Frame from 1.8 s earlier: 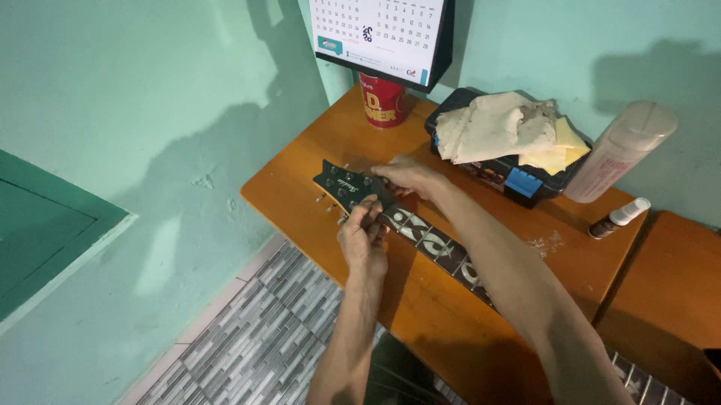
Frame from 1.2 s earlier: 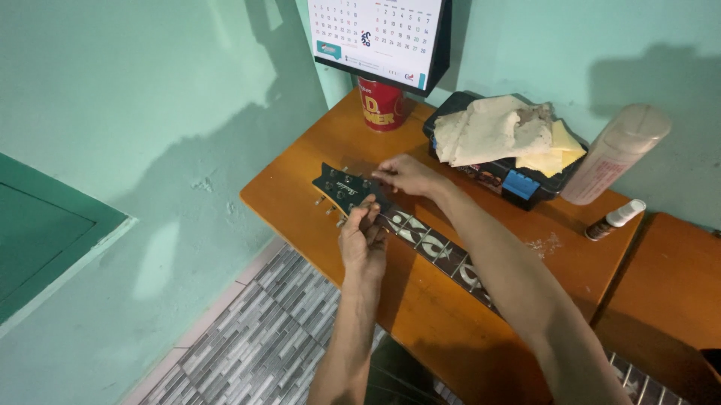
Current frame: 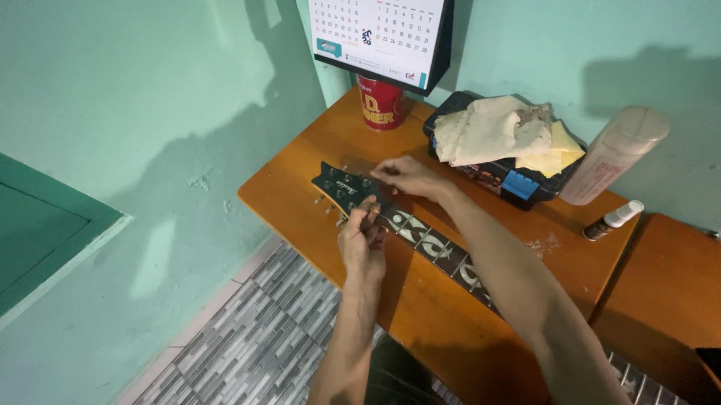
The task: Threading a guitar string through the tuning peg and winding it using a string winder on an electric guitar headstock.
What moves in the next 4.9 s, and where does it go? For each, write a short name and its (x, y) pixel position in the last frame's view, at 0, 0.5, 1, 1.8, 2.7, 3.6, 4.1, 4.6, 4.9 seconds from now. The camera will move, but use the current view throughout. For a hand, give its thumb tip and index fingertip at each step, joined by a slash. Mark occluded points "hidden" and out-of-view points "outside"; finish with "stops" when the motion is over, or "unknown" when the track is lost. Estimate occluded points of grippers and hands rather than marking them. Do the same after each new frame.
right hand: (374, 175)/(375, 181) (372, 172)/(388, 189) (380, 181)/(373, 176) (376, 180)/(370, 177) (375, 175)/(374, 178) (375, 175)/(377, 179) (372, 182)/(368, 175) (373, 178)/(381, 186) (376, 179)/(371, 179)

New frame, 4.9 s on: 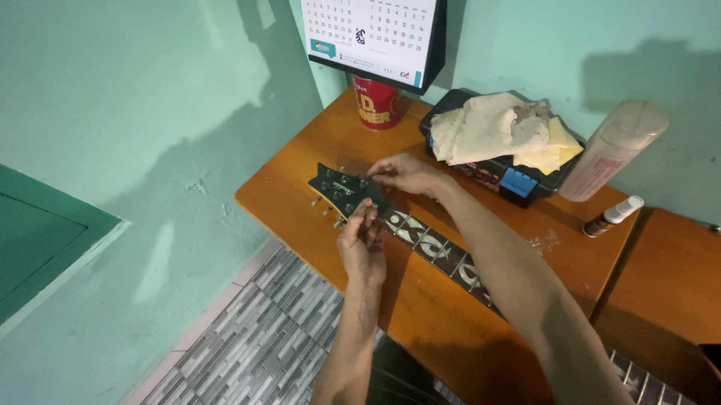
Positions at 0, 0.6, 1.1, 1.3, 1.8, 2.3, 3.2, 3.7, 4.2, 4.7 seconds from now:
right hand: (374, 179)/(369, 178) (366, 170)/(376, 183) (366, 174)/(378, 186) (363, 168)/(380, 187) (371, 176)/(379, 186) (375, 174)/(372, 177) (370, 170)/(382, 185) (376, 179)/(369, 177) (369, 177)/(364, 171) (368, 175)/(378, 188)

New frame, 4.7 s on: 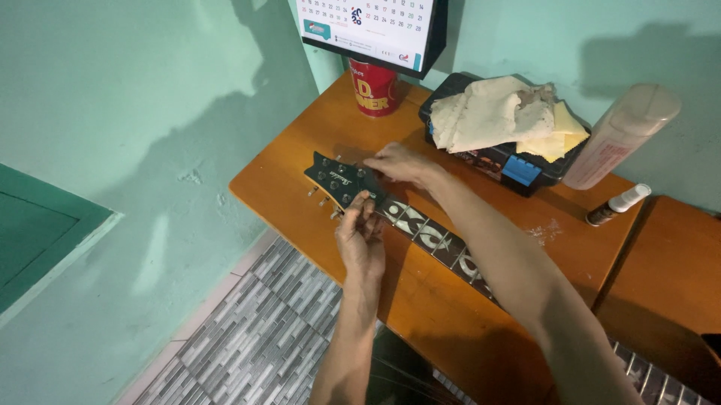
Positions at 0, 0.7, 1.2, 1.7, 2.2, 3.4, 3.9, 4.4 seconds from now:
right hand: (366, 164)/(376, 178) (369, 162)/(378, 175) (375, 171)/(365, 161) (368, 161)/(381, 178) (375, 167)/(368, 166) (362, 160)/(374, 177) (373, 167)/(366, 168) (359, 158)/(363, 168)

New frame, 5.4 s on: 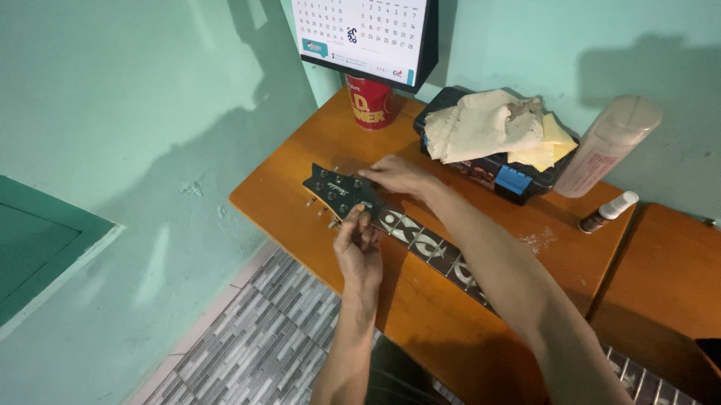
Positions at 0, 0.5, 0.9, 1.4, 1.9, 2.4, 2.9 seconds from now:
thin metal guitar string: (368, 213) (369, 213) (368, 214) (367, 215) (362, 213) (353, 219) (397, 279)
metal guitar tuning peg: (362, 175) (362, 174) (361, 176) (361, 176) (352, 188) stops
left hand: (358, 219)/(360, 207) (359, 218)/(361, 206) (358, 220)/(360, 207) (357, 220)/(360, 209) (353, 213)/(355, 203) (356, 217)/(340, 201) (411, 265)/(411, 239)
right hand: (366, 172)/(375, 188) (366, 173)/(378, 185) (374, 184)/(358, 173) (362, 173)/(372, 189) (372, 163)/(377, 180) (422, 286)/(421, 257) (466, 329)/(475, 278)

